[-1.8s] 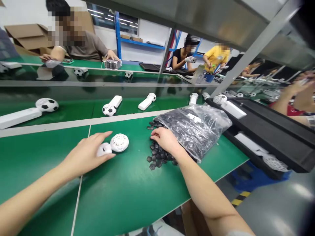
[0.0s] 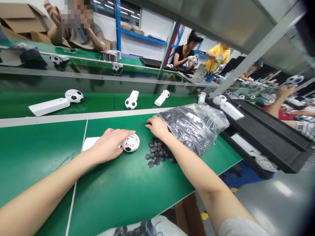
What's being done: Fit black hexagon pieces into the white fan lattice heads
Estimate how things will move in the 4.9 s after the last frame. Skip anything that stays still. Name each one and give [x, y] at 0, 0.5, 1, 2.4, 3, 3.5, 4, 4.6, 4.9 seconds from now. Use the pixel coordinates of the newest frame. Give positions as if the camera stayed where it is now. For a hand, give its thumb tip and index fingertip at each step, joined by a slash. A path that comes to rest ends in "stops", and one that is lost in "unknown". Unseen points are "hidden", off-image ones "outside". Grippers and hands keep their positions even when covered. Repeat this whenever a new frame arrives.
white soccer-ball handheld fan: [121, 143] [117, 137] [116, 138] [117, 135] [120, 137] [126, 136] stops
small black hexagon piece: [128, 149] [121, 143] [121, 143] [120, 144] [119, 143] hidden hidden hidden hidden
small black hexagon piece: hidden [142, 135] [142, 137] [136, 140] [137, 140] [126, 150] hidden hidden hidden
left hand: [122, 145]/[135, 133] [115, 145]/[131, 132] [125, 149]/[131, 132] [132, 151]/[132, 133] [134, 149]/[132, 133] [133, 153]/[136, 136] [130, 153]/[138, 138] [132, 150]/[137, 141] [137, 153]/[137, 140]
right hand: [147, 125]/[148, 124] [144, 135]/[139, 134] [144, 138]/[138, 136] [131, 147]/[131, 134] [133, 144]/[132, 135] [145, 148]/[145, 149] [137, 146]/[136, 147] [131, 148]/[137, 147] [148, 143]/[150, 138]

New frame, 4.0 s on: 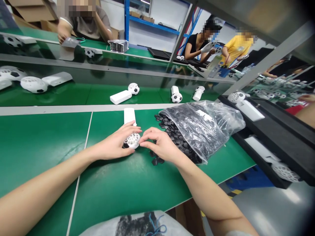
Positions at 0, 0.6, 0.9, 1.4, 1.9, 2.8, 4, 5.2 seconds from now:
white soccer-ball handheld fan: [131, 131] [132, 130] [132, 131] [134, 132] [135, 133] [170, 89] stops
white soccer-ball handheld fan: [44, 83] [44, 83] [44, 83] [44, 83] [44, 83] [44, 83] [122, 140] [125, 136]
left hand: [134, 149]/[143, 134] [136, 146]/[142, 136] [141, 149]/[141, 136] [130, 149]/[136, 132] [131, 148]/[137, 133] [113, 88]/[112, 84] [140, 142]/[132, 125] [137, 140]/[135, 125]
right hand: [141, 142]/[140, 143] [135, 144]/[141, 143] [153, 139]/[155, 134] [150, 136]/[148, 138] [135, 143]/[134, 144] [160, 138]/[157, 132] [153, 133]/[149, 132] [134, 138]/[135, 127]

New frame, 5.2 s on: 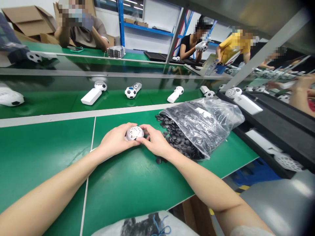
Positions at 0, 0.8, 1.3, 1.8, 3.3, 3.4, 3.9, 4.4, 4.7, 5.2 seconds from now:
white soccer-ball handheld fan: [129, 136] [128, 135] [128, 134] [127, 133] [128, 134] [129, 133] [133, 131] stops
left hand: [140, 141]/[137, 127] [125, 138]/[140, 128] [124, 138]/[138, 127] [141, 144]/[138, 129] [141, 145]/[138, 129] [140, 147]/[137, 129] [136, 149]/[142, 131] [144, 148]/[143, 135] [141, 149]/[143, 137] [139, 149]/[142, 137]
right hand: [137, 139]/[137, 129] [157, 136]/[155, 134] [149, 135]/[143, 136] [139, 140]/[139, 131] [144, 133]/[148, 134] [154, 130]/[156, 130] [152, 133]/[150, 132] [142, 142]/[139, 148] [140, 144]/[140, 144] [136, 147]/[140, 138]

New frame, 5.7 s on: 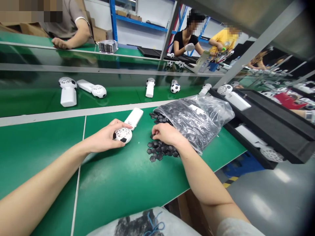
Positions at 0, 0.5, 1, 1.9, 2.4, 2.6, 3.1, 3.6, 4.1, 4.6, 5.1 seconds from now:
white soccer-ball handheld fan: [127, 129] [129, 132] [129, 132] [129, 133] [95, 110] [71, 90] [99, 95] stops
white soccer-ball handheld fan: [93, 89] [93, 89] [93, 89] [93, 89] [93, 89] [93, 89] [141, 76] hidden [130, 137] [125, 139] [132, 137]
left hand: [126, 144]/[133, 129] [125, 146]/[134, 133] [130, 146]/[133, 131] [131, 144]/[132, 131] [96, 123]/[96, 113] [74, 102]/[66, 96] [131, 93]/[136, 81] [127, 51]/[123, 43] [137, 144]/[135, 125] [139, 146]/[137, 127] [138, 144]/[136, 128]
right hand: [155, 138]/[154, 137] [146, 136]/[143, 133] [137, 134]/[132, 132] [131, 140]/[131, 141] [157, 130]/[157, 128] [162, 131]/[159, 130] [161, 133]/[156, 136] [155, 130]/[152, 131] [145, 132]/[141, 134] [135, 143]/[135, 136] [133, 144]/[133, 128]

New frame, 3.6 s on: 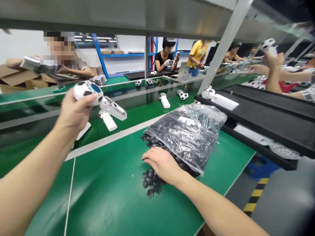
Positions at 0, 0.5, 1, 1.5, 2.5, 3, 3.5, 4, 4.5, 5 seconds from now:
white soccer-ball handheld fan: [97, 99] [114, 176] [113, 180] [116, 178] [114, 177] [110, 172] [110, 173] [106, 175] [108, 174] [109, 174]
small black hexagon piece: hidden hidden hidden hidden [122, 181] [115, 178] [114, 179] [111, 182] stops
small black hexagon piece: hidden hidden hidden hidden hidden hidden [130, 170] [130, 169] [129, 168] [123, 180]
left hand: [96, 96]/[94, 89] [128, 182]/[124, 157] [130, 184]/[127, 159] [129, 182]/[126, 161] [114, 180]/[125, 159] [108, 175]/[123, 157] [120, 182]/[123, 158] [128, 183]/[123, 159] [126, 180]/[123, 160] [125, 187]/[124, 162]
right hand: [145, 159]/[143, 161] [131, 168]/[127, 172] [124, 182]/[123, 173] [123, 184]/[121, 164] [149, 160]/[149, 157] [151, 158]/[149, 159] [130, 174]/[126, 169] [124, 182]/[121, 187] [123, 177]/[124, 164] [143, 178]/[144, 171]

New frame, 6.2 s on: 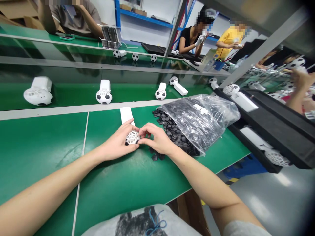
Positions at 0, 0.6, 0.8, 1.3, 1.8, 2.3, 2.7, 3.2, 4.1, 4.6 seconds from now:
white soccer-ball handheld fan: [130, 129] [131, 130] [131, 130] [133, 130] [136, 132] stops
left hand: [138, 145]/[140, 135] [135, 144]/[141, 135] [138, 146]/[139, 135] [136, 147]/[137, 131] [130, 147]/[140, 133] [129, 147]/[139, 133] [139, 143]/[139, 132] [136, 142]/[139, 134] stops
right hand: [138, 142]/[140, 138] [135, 142]/[141, 142] [148, 133]/[152, 134] [158, 137]/[158, 136] [146, 133]/[145, 134] [146, 135]/[141, 135] [141, 139]/[138, 139] [138, 140]/[139, 139] stops

